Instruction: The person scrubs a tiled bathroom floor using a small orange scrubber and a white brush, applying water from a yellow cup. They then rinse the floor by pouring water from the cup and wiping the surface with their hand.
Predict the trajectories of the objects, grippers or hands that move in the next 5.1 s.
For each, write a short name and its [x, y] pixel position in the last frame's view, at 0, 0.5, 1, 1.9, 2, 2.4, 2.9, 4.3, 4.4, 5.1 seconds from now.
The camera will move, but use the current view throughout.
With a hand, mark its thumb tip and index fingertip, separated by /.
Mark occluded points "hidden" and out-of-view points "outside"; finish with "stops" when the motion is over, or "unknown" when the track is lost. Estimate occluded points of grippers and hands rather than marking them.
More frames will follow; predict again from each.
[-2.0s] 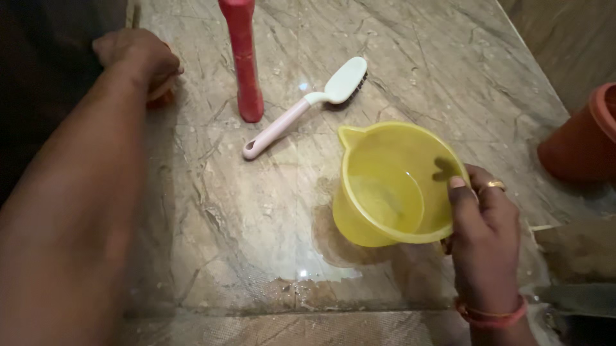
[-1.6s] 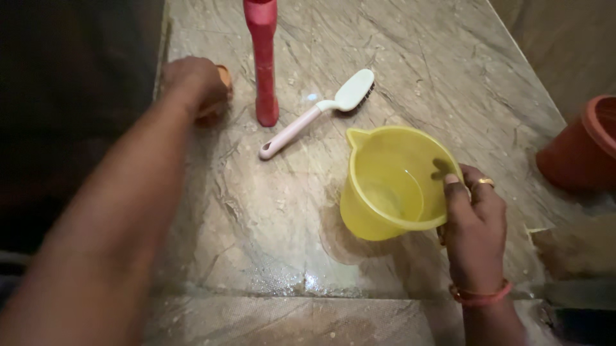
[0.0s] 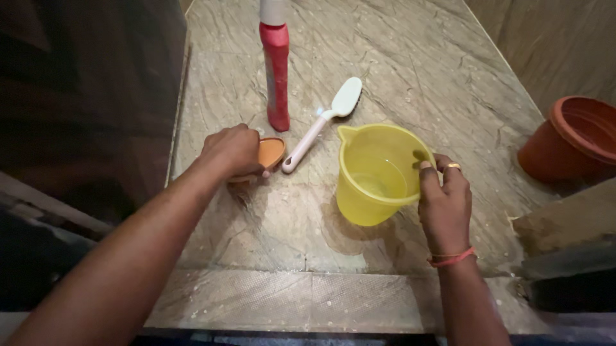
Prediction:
yellow plastic jug: [381, 174] [382, 171] [383, 165] [384, 163] [384, 165] [382, 170] [391, 177] [430, 178] [430, 178] [428, 172]
orange hand scrubber: [262, 157] [254, 134] [247, 120] [246, 102] [248, 108] [255, 131] [258, 170] [369, 246] [353, 243] [349, 242]
left hand: [264, 176]/[250, 154] [257, 150]/[242, 126] [257, 132]/[235, 111] [248, 116]/[235, 100] [256, 122]/[236, 107] [252, 152]/[243, 133] [263, 190]/[244, 164] [361, 274]/[361, 212] [332, 243]/[339, 203] [381, 152]/[381, 158]
right hand: [427, 162]/[420, 158] [425, 160]/[418, 156] [425, 156]/[415, 154] [426, 154]/[416, 151] [427, 156]/[417, 153] [427, 159]/[425, 152] [441, 163]/[440, 156] [405, 245]/[390, 220] [392, 262]/[373, 228] [368, 261]/[361, 232]

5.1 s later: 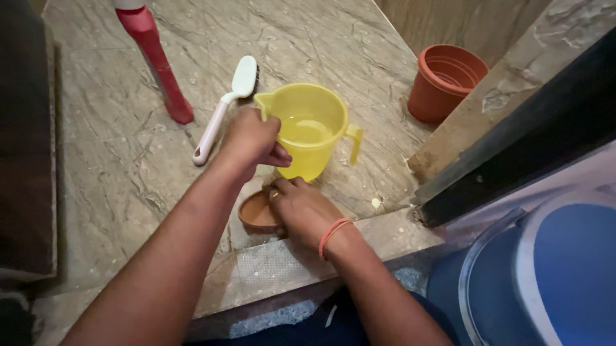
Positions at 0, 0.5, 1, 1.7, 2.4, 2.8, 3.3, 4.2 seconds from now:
yellow plastic jug: [305, 131] [169, 123] [96, 144] [107, 140] [87, 132] [81, 134] [62, 128] [31, 151]
orange hand scrubber: [264, 211] [300, 179] [312, 165] [308, 159] [307, 157] [306, 156] [327, 142] [337, 149]
left hand: [273, 123]/[277, 129] [125, 115]/[143, 123] [51, 139]/[66, 138] [150, 111]/[55, 64] [125, 127]/[42, 91] [68, 154]/[93, 178] [77, 152]/[103, 177] [74, 150]/[100, 188]
right hand: [284, 223]/[273, 200] [304, 197]/[308, 163] [305, 183]/[323, 149] [309, 175]/[321, 143] [306, 174]/[320, 141] [301, 173]/[319, 142] [319, 155]/[340, 131] [325, 160]/[352, 143]

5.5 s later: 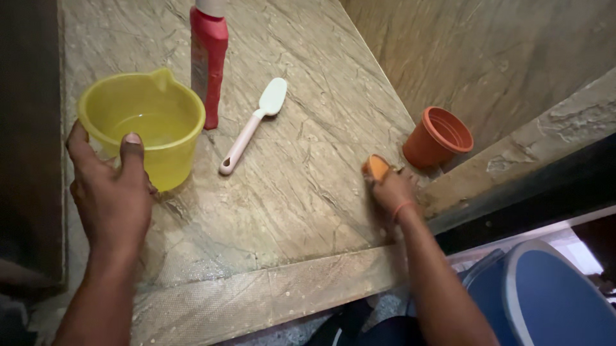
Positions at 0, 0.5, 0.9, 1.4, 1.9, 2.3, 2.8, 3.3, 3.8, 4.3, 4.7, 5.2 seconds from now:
orange hand scrubber: [379, 171] [377, 175] [377, 159] [390, 154] [391, 157] [370, 165] [391, 151] [390, 157] [373, 161] [345, 153] [301, 151] [314, 135]
left hand: [134, 142]/[84, 121] [134, 141]/[87, 117] [136, 141]/[98, 119] [137, 145]/[94, 124] [137, 140]/[95, 117] [132, 137]/[90, 108] [134, 139]/[92, 116] [130, 136]/[89, 110] [129, 137]/[89, 112] [130, 136]/[82, 112] [129, 131]/[87, 106] [124, 132]/[84, 109]
right hand: [368, 177]/[390, 174] [368, 184]/[390, 173] [369, 169]/[386, 161] [378, 160]/[396, 157] [379, 166]/[397, 161] [365, 176]/[384, 162] [379, 158]/[400, 153] [378, 164]/[399, 159] [366, 170]/[386, 156] [344, 165]/[358, 149] [299, 164]/[314, 159] [308, 145]/[327, 133]

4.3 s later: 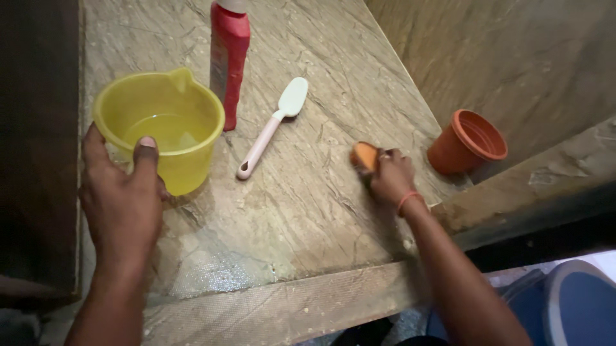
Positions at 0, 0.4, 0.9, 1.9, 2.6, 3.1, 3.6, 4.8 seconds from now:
yellow plastic jug: [164, 130] [165, 129] [162, 125] [151, 131] [157, 131] [163, 146] [220, 165] [282, 181]
orange hand scrubber: [367, 159] [322, 155] [335, 138] [317, 181] [364, 181] [360, 180] [333, 188] [329, 196]
left hand: [150, 141]/[101, 115] [149, 136]/[107, 108] [144, 136]/[104, 111] [134, 143]/[97, 117] [135, 149]/[89, 123] [125, 152]/[101, 124] [179, 153]/[157, 119] [273, 140]/[248, 115]
right hand: [366, 171]/[381, 154] [319, 169]/[335, 164] [329, 150]/[349, 137] [316, 199]/[332, 169] [358, 195]/[376, 175] [357, 193]/[372, 160] [329, 209]/[343, 172] [319, 222]/[327, 176]

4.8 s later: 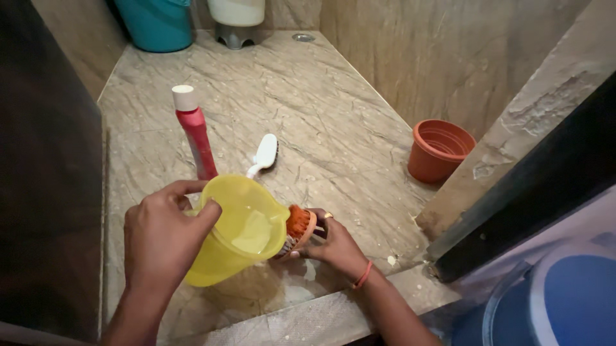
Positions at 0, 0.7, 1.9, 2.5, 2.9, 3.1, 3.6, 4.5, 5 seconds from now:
yellow plastic jug: [236, 229] [236, 223] [178, 234] [180, 234] [178, 235] [175, 236] [172, 238] [179, 234] [183, 240]
orange hand scrubber: [297, 231] [293, 231] [378, 188] [381, 192] [386, 201] stops
white brush with pink handle: [256, 167] [256, 167] [256, 167] [256, 167] [256, 167] [256, 167] [262, 171] [301, 216] [300, 219]
left hand: [219, 200]/[202, 185] [223, 191]/[206, 175] [139, 243]/[124, 232] [143, 243]/[127, 230] [140, 243]/[124, 233] [140, 242]/[124, 232] [137, 245]/[120, 235] [143, 244]/[126, 229] [146, 235]/[135, 223]
right hand: [295, 256]/[299, 213] [295, 250]/[298, 209] [372, 200]/[398, 187] [373, 196]/[394, 187] [310, 202]/[318, 196] [253, 186]/[269, 191] [253, 188]/[271, 188] [323, 230]/[318, 231] [317, 242]/[317, 234]

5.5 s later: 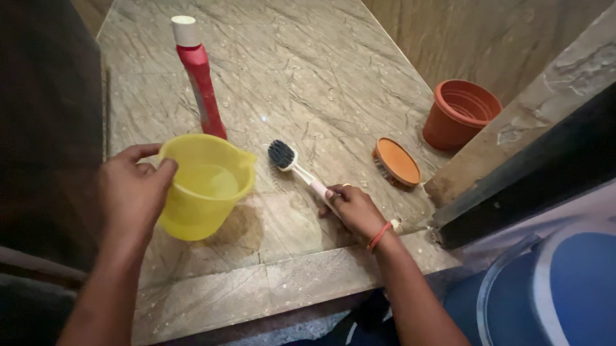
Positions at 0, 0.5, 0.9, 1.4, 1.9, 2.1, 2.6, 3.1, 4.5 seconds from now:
yellow plastic jug: [203, 185] [224, 174] [234, 164] [187, 171] [154, 169] [151, 168] [159, 169] [158, 168] [159, 163]
white brush with pink handle: [307, 177] [307, 180] [308, 180] [307, 179] [340, 154] [346, 156] [305, 154] [308, 140] [300, 139]
left hand: [170, 162]/[161, 149] [210, 138]/[197, 124] [226, 124]/[212, 115] [150, 147]/[137, 136] [112, 172]/[95, 168] [144, 170]/[85, 155] [201, 151]/[136, 113] [203, 142]/[135, 114] [204, 139]/[137, 113]
right hand: [329, 194]/[322, 194] [328, 195]/[323, 194] [328, 195]/[322, 196] [328, 195]/[323, 196] [351, 187]/[355, 164] [356, 185]/[360, 169] [326, 174]/[328, 171] [321, 152]/[322, 149] [307, 149]/[315, 156]

